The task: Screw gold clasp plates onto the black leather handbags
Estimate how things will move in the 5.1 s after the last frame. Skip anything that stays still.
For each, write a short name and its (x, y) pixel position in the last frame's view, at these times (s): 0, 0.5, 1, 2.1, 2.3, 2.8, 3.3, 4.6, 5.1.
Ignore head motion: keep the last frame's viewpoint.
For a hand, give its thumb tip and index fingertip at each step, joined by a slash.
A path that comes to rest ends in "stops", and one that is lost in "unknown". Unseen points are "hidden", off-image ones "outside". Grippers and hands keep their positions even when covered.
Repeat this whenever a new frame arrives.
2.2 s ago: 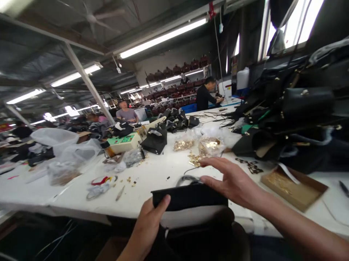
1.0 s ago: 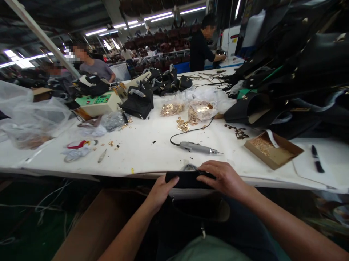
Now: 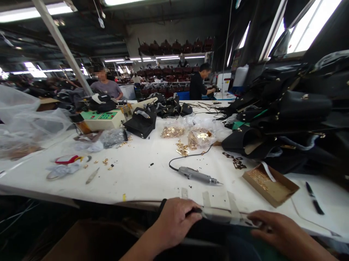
black leather handbag: (196, 239) (198, 220) (193, 209) (197, 238) (198, 237) (197, 238) (196, 236) hidden (208, 230)
gold clasp frame: hidden hidden (182, 152) (201, 189) (200, 187) (194, 193) (193, 192) hidden hidden
left hand: (198, 217)/(202, 217) (191, 202)/(194, 193) (186, 194)/(193, 192) (192, 194)/(195, 192) (193, 194)/(194, 191) (192, 195)/(192, 189) (192, 195)/(195, 193) unknown
right hand: (253, 229)/(249, 223) (187, 155)/(187, 155) (184, 152)/(184, 153) (207, 192)/(202, 187) (205, 190)/(201, 187) (196, 196)/(196, 199) (196, 196)/(195, 199) unknown

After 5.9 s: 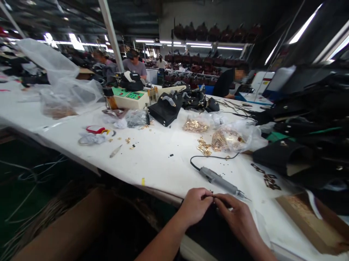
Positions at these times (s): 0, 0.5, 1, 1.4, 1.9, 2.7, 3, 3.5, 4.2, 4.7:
black leather handbag: (213, 236) (220, 240) (219, 247) (220, 247) (220, 248) (220, 248) (220, 249) (221, 245) (220, 246) (219, 250)
gold clasp frame: (213, 198) (216, 194) (217, 195) (217, 195) (218, 194) (217, 195) (218, 195) (221, 196) (221, 197) (220, 199)
left hand: (212, 200)/(216, 201) (216, 198)/(217, 200) (216, 198)/(217, 200) (217, 198)/(218, 200) (219, 198)/(218, 200) (218, 199)/(218, 200) (218, 199)/(217, 200) (220, 198)/(220, 200) (220, 199)/(221, 200) (216, 208)/(221, 199)
right hand: (216, 200)/(212, 199) (221, 197)/(215, 197) (222, 197)/(216, 198) (221, 197)/(216, 198) (222, 199)/(216, 197) (221, 198)/(217, 199) (225, 201)/(217, 197) (225, 205)/(220, 194) (225, 206)/(220, 189) (225, 207)/(220, 190)

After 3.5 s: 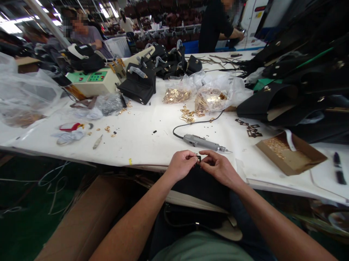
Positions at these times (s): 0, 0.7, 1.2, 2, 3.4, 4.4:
left hand: (197, 159)/(199, 161) (198, 160)/(200, 160) (196, 167)/(200, 159) stops

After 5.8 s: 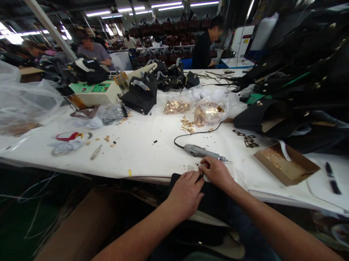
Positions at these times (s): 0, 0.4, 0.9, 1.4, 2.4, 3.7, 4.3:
black leather handbag: (202, 209) (203, 203) (204, 193) (205, 192) (203, 198) stops
pinch of small gold screws: hidden hidden hidden (274, 151) (262, 146) (243, 160) (243, 160)
left hand: (203, 196)/(205, 182) (202, 195)/(206, 182) (196, 188)/(204, 179) (200, 187)/(205, 177) (199, 188)/(206, 179) (206, 197)/(203, 181) (207, 199)/(204, 182)
right hand: (201, 168)/(201, 166) (205, 158)/(205, 153) (223, 148)/(223, 144) (265, 154)/(271, 150) (261, 151)/(258, 154) (209, 131)/(213, 132) unknown

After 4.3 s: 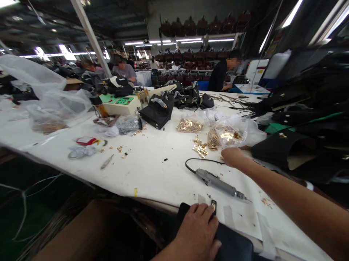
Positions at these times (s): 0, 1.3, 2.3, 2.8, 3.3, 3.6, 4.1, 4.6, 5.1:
black leather handbag: (218, 241) outside outside (217, 259) (218, 259) (219, 259) (217, 248) (220, 252) (220, 251)
gray electric screwdriver: (219, 184) (219, 184) (219, 184) (219, 184) (219, 184) (219, 184) (233, 162) (323, 178) (315, 178)
gold clasp backing plate: hidden (218, 199) (216, 206) (216, 203) (216, 203) (217, 202) stops
left hand: (224, 247)/(218, 221) (221, 238)/(222, 221) (222, 239)/(221, 221) (222, 238)/(222, 220) (222, 236)/(223, 211) (222, 237)/(223, 213) (216, 230)/(222, 211) stops

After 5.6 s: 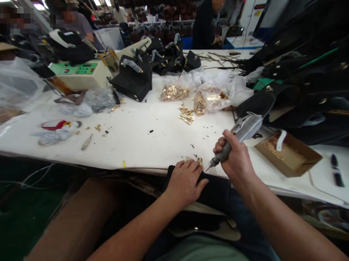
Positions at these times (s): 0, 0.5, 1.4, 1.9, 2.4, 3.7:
gray electric screwdriver: (236, 138) (228, 144) (228, 142) (229, 141) (229, 132) (212, 132)
right hand: (226, 130)/(228, 137) (217, 136)/(220, 141) (217, 136)/(220, 142) (217, 137)/(219, 142) (213, 130)/(215, 134) (198, 132)/(202, 141)

